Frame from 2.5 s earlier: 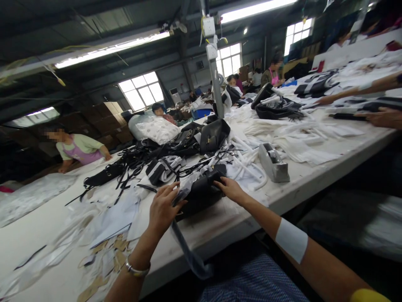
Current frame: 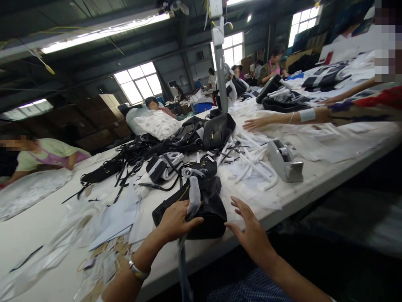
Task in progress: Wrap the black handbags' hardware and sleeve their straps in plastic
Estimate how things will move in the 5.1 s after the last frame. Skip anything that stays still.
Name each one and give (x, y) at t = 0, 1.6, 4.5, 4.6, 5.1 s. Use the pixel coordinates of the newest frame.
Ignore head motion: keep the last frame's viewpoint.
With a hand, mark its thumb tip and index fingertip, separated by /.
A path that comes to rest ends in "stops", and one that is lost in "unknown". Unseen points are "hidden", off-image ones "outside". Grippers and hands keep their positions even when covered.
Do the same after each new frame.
black handbag with gold zipper: (196, 208) (200, 216) (204, 213) stops
plastic-sleeved handbag strap: (182, 252) (174, 212) (148, 300) outside (133, 300)
left hand: (202, 219)/(202, 205) (178, 214)/(177, 214) outside outside/(158, 292) (124, 285)/(120, 274)

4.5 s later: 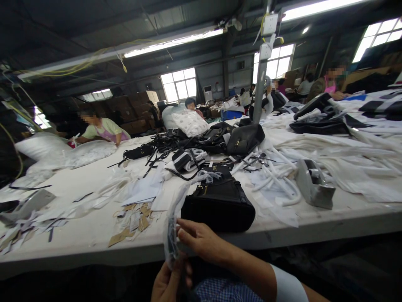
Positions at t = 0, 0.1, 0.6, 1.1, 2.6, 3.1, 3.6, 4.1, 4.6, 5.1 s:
black handbag with gold zipper: (219, 204) (219, 204) (219, 204) (219, 204) (219, 204) (219, 204) (219, 204) (219, 204) (221, 184) (223, 160)
plastic-sleeved handbag strap: (171, 239) (165, 238) (159, 238) (160, 242) (164, 265) (174, 265) (171, 249) (162, 215) (173, 195) (169, 191)
left hand: (178, 255)/(183, 254) (174, 244)/(175, 241) (153, 229)/(153, 219) (177, 237)/(178, 231) (180, 260)/(186, 253) (188, 272)/(187, 261) (181, 244)/(181, 237) (173, 215)/(171, 210) (181, 193)/(180, 195) (178, 188)/(178, 196)
right hand: (179, 236)/(171, 227) (183, 255)/(176, 236) (209, 243)/(206, 248) (197, 247)/(193, 238) (212, 249)/(203, 251) (206, 266)/(197, 263) (203, 239)/(198, 226) (198, 211)/(195, 208) (232, 186)/(235, 171) (240, 147)/(228, 152)

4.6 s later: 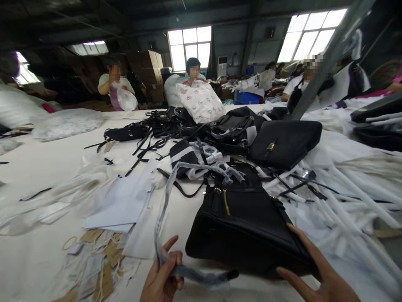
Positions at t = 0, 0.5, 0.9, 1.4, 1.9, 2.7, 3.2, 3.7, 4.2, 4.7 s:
black handbag with gold zipper: (248, 228) (264, 192) (275, 182) (279, 179) stops
plastic-sleeved handbag strap: (160, 250) (151, 249) (166, 245) (180, 245) (186, 239) (187, 234) (194, 253) (190, 252) (182, 249) (189, 252)
left hand: (176, 255)/(174, 240) (170, 260)/(169, 258) (182, 266)/(182, 253) (197, 257)/(196, 249) (202, 264)/(205, 264) (211, 241)/(206, 251) (203, 239)/(202, 245) (205, 235)/(215, 241) (217, 230)/(221, 238) (214, 243)/(213, 245)
right hand: (283, 261)/(291, 226) (325, 185)/(286, 186) (321, 187)/(297, 179) (225, 251)/(222, 268) (224, 249)/(219, 245) (227, 266)/(214, 244) (223, 262)/(215, 256) (223, 257)/(216, 254) (221, 258)/(215, 256) (222, 264)/(216, 254)

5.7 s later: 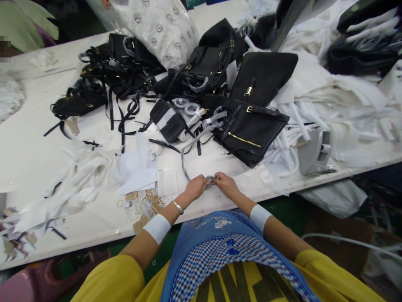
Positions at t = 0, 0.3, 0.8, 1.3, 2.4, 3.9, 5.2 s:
plastic-sleeved handbag strap: (198, 179) (197, 179) (196, 180) (207, 189) (201, 193) (220, 170) (234, 149)
left hand: (209, 185)/(209, 183) (206, 184)/(209, 184) (202, 185)/(203, 185) (209, 193)/(208, 197) (198, 206)/(203, 205) (219, 188)/(221, 185) (233, 163)/(233, 160)
right hand: (215, 181)/(213, 180) (213, 184)/(211, 183) (213, 184)/(212, 186) (216, 201)/(213, 203) (207, 210)/(206, 210) (228, 187)/(220, 182) (244, 153)/(236, 159)

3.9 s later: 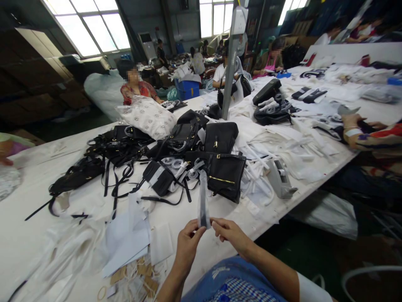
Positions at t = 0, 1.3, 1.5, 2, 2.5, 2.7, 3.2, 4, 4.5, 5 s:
plastic-sleeved handbag strap: (203, 210) (211, 189) (212, 187) (206, 186) (206, 181) (209, 176) (211, 172) (207, 177) (207, 178) (211, 186)
left hand: (206, 227)/(208, 224) (213, 201)/(213, 199) (214, 202)/(214, 198) (210, 191)/(209, 196) (203, 185)/(202, 190) (210, 180)/(209, 184) (218, 178)/(218, 178) (211, 179)/(212, 184) (214, 184)/(214, 185) (216, 191)/(215, 193)
right hand: (212, 224)/(207, 222) (217, 190)/(215, 197) (215, 191)/(215, 197) (209, 199)/(210, 202) (224, 181)/(220, 184) (224, 177)/(218, 178) (215, 174)/(216, 180) (216, 181)/(214, 184) (211, 182)/(213, 186) (216, 191)/(217, 194)

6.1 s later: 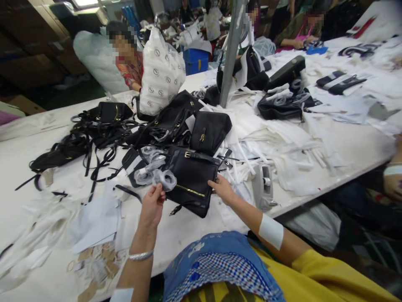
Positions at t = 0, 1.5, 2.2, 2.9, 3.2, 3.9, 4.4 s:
black handbag with gold zipper: (191, 180) (173, 216) stops
plastic-sleeved handbag strap: (165, 180) (155, 207) (155, 208) (152, 219) (150, 222) stops
small tan tape strip: hidden hidden (226, 174) (172, 212) (163, 221) (164, 222) (156, 228)
left hand: (163, 186)/(160, 187) (157, 213)/(154, 216) (156, 213)/(155, 216) (153, 223)/(156, 222) (151, 229)/(153, 225) (147, 231)/(154, 228) (151, 232)/(154, 227)
right hand: (208, 184)/(207, 177) (216, 186)/(216, 180) (224, 180)/(224, 181) (177, 211)/(177, 213) (162, 221)/(163, 222) (167, 220)/(169, 221) (153, 226)/(155, 230)

